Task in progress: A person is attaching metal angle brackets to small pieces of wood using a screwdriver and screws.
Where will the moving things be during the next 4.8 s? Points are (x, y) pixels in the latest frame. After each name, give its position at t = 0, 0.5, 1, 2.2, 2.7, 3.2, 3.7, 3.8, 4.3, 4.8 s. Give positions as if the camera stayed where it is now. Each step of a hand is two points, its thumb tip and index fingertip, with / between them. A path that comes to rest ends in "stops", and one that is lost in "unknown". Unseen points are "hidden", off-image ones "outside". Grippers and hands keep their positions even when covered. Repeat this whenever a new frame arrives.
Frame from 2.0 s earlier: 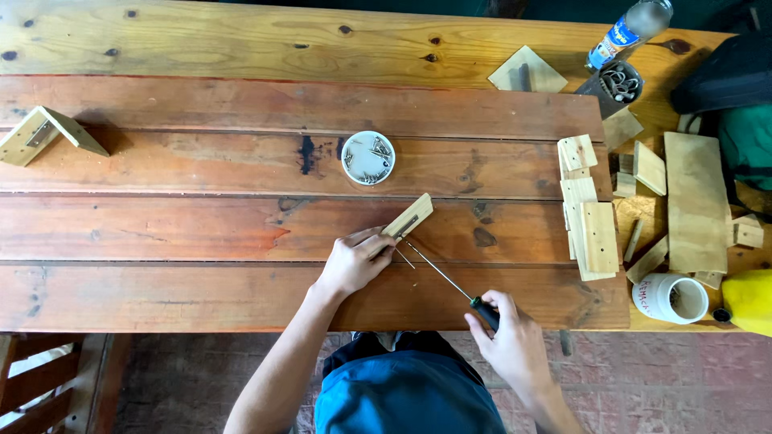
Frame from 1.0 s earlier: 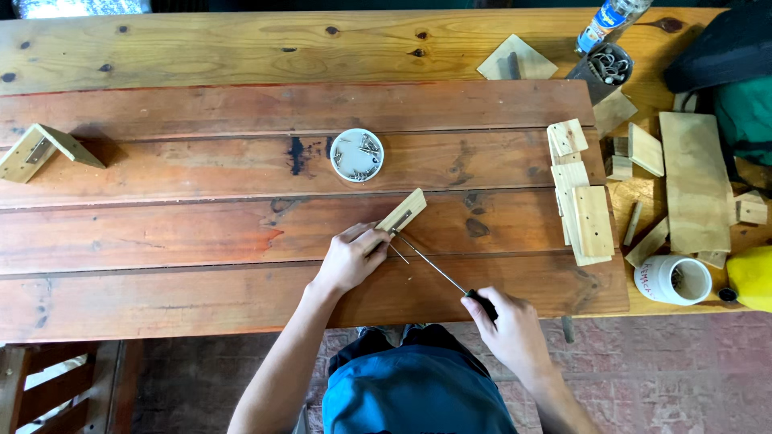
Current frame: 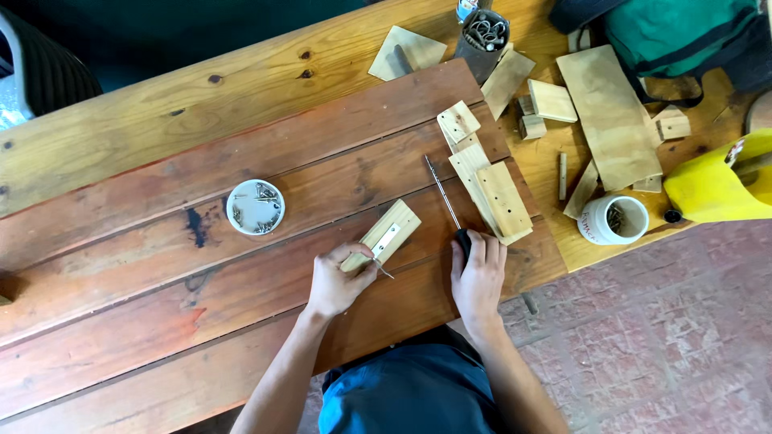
wood piece with metal angle bracket: (384, 237) (382, 257) (363, 279) (365, 277) (362, 282) stops
short yellowish wood piece with drilled holes: (504, 199) (504, 199) (504, 199) (504, 199) (504, 199) (504, 199) (503, 197) (502, 197) (490, 199) (384, 251)
left hand: (373, 267)/(373, 257) (370, 283)/(369, 267) (340, 306)/(326, 284) (334, 321)/(318, 280) (365, 306)/(354, 292) (474, 225)/(480, 215) (473, 190)/(492, 171) (474, 191)/(493, 172) (473, 190)/(473, 175) (363, 259)/(356, 258)
right hand: (455, 241)/(469, 231) (404, 267)/(407, 243) (378, 291)/(370, 267) (379, 290)/(382, 269) (470, 297)/(472, 298) (511, 241)/(544, 220) (512, 238)/(530, 214) (515, 235)/(530, 214) (509, 231)/(521, 221) (411, 273)/(416, 247)

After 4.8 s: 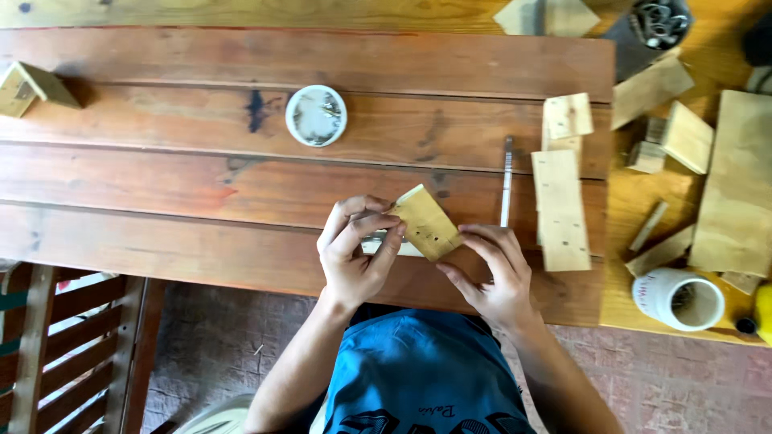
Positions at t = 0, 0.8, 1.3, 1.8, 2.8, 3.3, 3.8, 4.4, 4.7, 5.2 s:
wood piece with metal angle bracket: (384, 245) (375, 238) (388, 235) (394, 228) (400, 220) (401, 222) (402, 222) (406, 219) (407, 214) (402, 210)
short yellowish wood piece with drilled holes: (426, 223) (332, 210) (339, 211) (353, 207) (341, 193) (360, 198) (357, 197) (362, 189) (356, 188) (341, 180)
left hand: (401, 222)/(395, 218) (321, 224)/(317, 211) (333, 228)/(329, 218) (356, 229)/(349, 212) (352, 218)/(342, 195) (365, 223)/(359, 210) (359, 216)/(355, 205) (369, 225)/(355, 195) (353, 216)/(348, 189) (341, 213)/(333, 181)
right hand: (442, 256)/(460, 234) (352, 257)/(370, 221) (373, 252)/(377, 237) (365, 242)/(375, 228) (371, 235)/(383, 220) (371, 234)/(384, 219) (372, 235)/(385, 219) (380, 229)/(388, 217) (377, 230)/(393, 215) (378, 228)/(394, 214)

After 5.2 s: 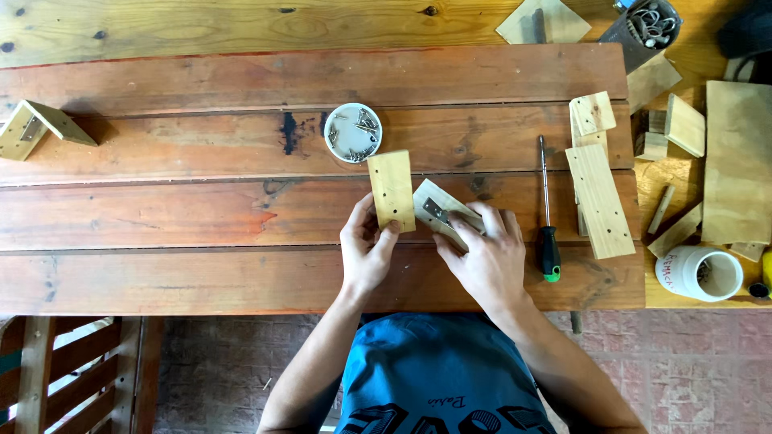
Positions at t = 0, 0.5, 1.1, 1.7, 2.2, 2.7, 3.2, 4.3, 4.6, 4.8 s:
wood piece with metal angle bracket: (448, 215) (445, 215) (445, 218) (453, 223) (450, 228) (458, 239) (459, 240) (439, 258) (428, 257) (416, 257)
short yellowish wood piece with drilled holes: (392, 190) (385, 187) (386, 190) (397, 191) (402, 199) (423, 201) (427, 203) (430, 186) (408, 185) (393, 184)
left hand: (395, 223)/(385, 192) (401, 220)/(384, 192) (403, 222)/(384, 196) (404, 220)/(392, 196) (424, 226)/(410, 211) (436, 232)/(425, 214) (428, 226)/(427, 207) (437, 208)/(434, 198) (424, 206)/(415, 196) (413, 208)/(401, 188)
right hand: (435, 233)/(451, 218) (434, 236)/(446, 220) (431, 237)/(447, 221) (439, 241)/(455, 226) (434, 245)/(451, 231) (436, 247)/(450, 234) (440, 251)/(453, 235) (460, 262)/(434, 247) (450, 253)/(422, 245) (439, 251)/(414, 247)

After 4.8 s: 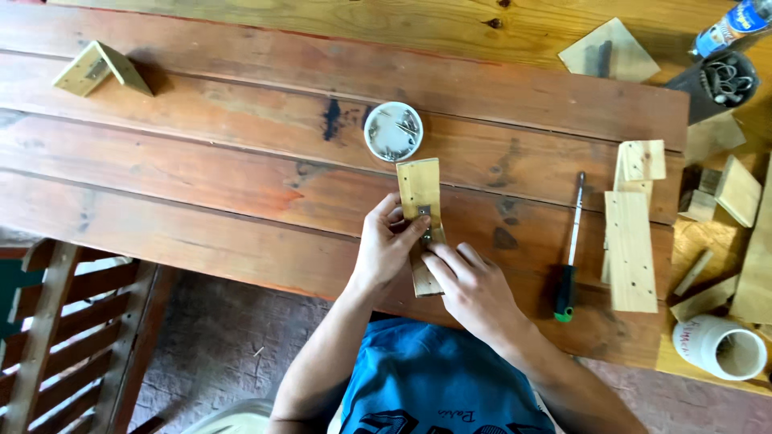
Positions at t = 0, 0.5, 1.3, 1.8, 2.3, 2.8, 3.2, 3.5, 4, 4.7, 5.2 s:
wood piece with metal angle bracket: (426, 266) (369, 241) (345, 240) (348, 238) (350, 234) (343, 225) (343, 218) (344, 215) (357, 224) (369, 245) (381, 256)
short yellowish wood piece with drilled holes: (419, 190) (384, 166) (362, 165) (361, 162) (361, 157) (350, 152) (344, 144) (344, 142) (360, 146) (379, 164) (400, 171)
small metal screw: hidden hidden hidden hidden hidden hidden hidden (390, 160) (356, 171) (361, 181) (386, 191)
left hand: (433, 218)/(425, 196) (384, 198)/(384, 181) (356, 197)/(355, 184) (356, 192)/(358, 177) (360, 190)/(361, 171) (352, 184)/(354, 164) (349, 178)/(349, 152) (352, 174)/(353, 146) (364, 179)/(365, 150) (378, 193)/(383, 180) (398, 203)/(404, 191)
right hand: (450, 266)/(426, 257) (397, 262)/(371, 231) (362, 260)/(343, 227) (360, 255)/(343, 227) (364, 248)/(344, 221) (351, 257)/(344, 221) (396, 173)/(396, 158) (395, 164)/(392, 161) (362, 179)/(359, 173) (363, 181)/(363, 181) (388, 193)/(388, 193)

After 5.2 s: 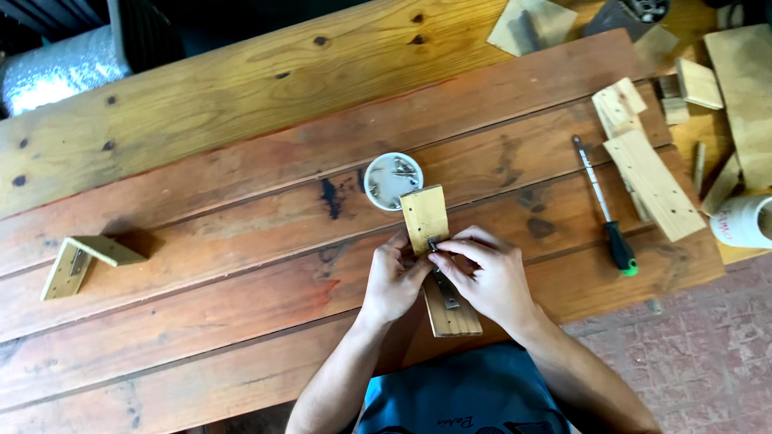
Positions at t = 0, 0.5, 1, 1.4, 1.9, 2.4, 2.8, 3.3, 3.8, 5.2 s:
screwdriver with black and green handle: (602, 205) (602, 205) (604, 209) (606, 217) (592, 266) (573, 268) (576, 271) (577, 276) (569, 274) (561, 278)
wood piece with metal angle bracket: (451, 305) (549, 267) (578, 250) (563, 257) (516, 250) (504, 252) (508, 254) (507, 253) (507, 253) (506, 262)
short yellowish wood piece with drilled holes: (426, 218) (521, 190) (541, 180) (519, 189) (464, 182) (452, 185) (455, 188) (458, 190) (459, 193) (459, 202)
small metal screw: (433, 247) (532, 223) (558, 209) (537, 215) (483, 211) (469, 213) (472, 214) (472, 214) (472, 215) (470, 223)
left hand: (440, 249)/(438, 234) (541, 223)/(534, 212) (568, 209)/(552, 200) (552, 219)/(537, 207) (487, 213)/(481, 199) (473, 218)/(467, 204) (475, 220)/(469, 206) (475, 221)/(468, 211) (474, 222)/(467, 214) (474, 229)/(466, 226)
right hand: (435, 248)/(435, 248) (601, 236)/(608, 226) (609, 252)/(620, 225) (605, 251)/(614, 223) (634, 294)/(617, 281) (616, 296)/(598, 283) (615, 297)/(599, 276) (603, 300)/(597, 273) (604, 297)/(598, 278) (599, 301)/(599, 289)

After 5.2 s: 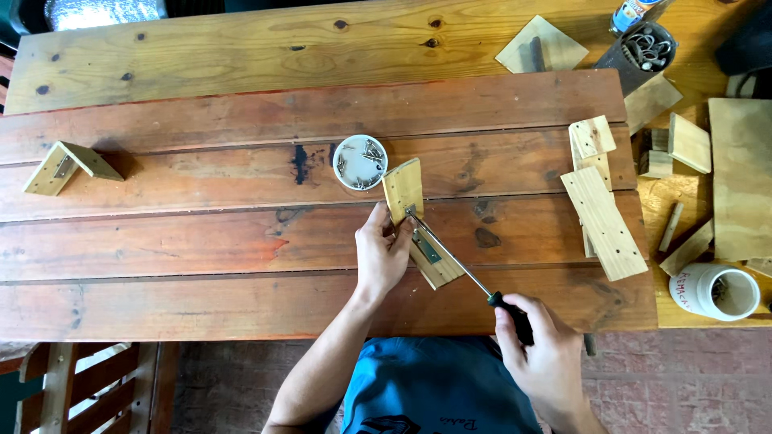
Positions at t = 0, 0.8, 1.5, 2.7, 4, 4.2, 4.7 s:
screwdriver with black and green handle: (476, 282) (477, 283) (476, 278) (478, 272) (521, 273) (552, 243) (545, 236)
wood piece with metal angle bracket: (434, 257) (434, 256) (436, 253) (439, 248) (451, 245) (468, 248) (466, 251)
short yellowish wood piece with drilled holes: (404, 190) (404, 192) (406, 193) (412, 189) (419, 181) (436, 182) (433, 187)
left hand: (412, 219)/(406, 215) (411, 219)/(407, 213) (411, 218)/(404, 222) (413, 217)/(409, 210) (430, 208)/(426, 203) (446, 210)/(443, 200) (445, 213)/(442, 203)
right hand: (503, 310)/(507, 299) (495, 314)/(510, 302) (493, 312)/(510, 303) (493, 303)/(508, 292) (531, 300)/(534, 285) (554, 271)/(569, 261) (544, 264)/(562, 250)

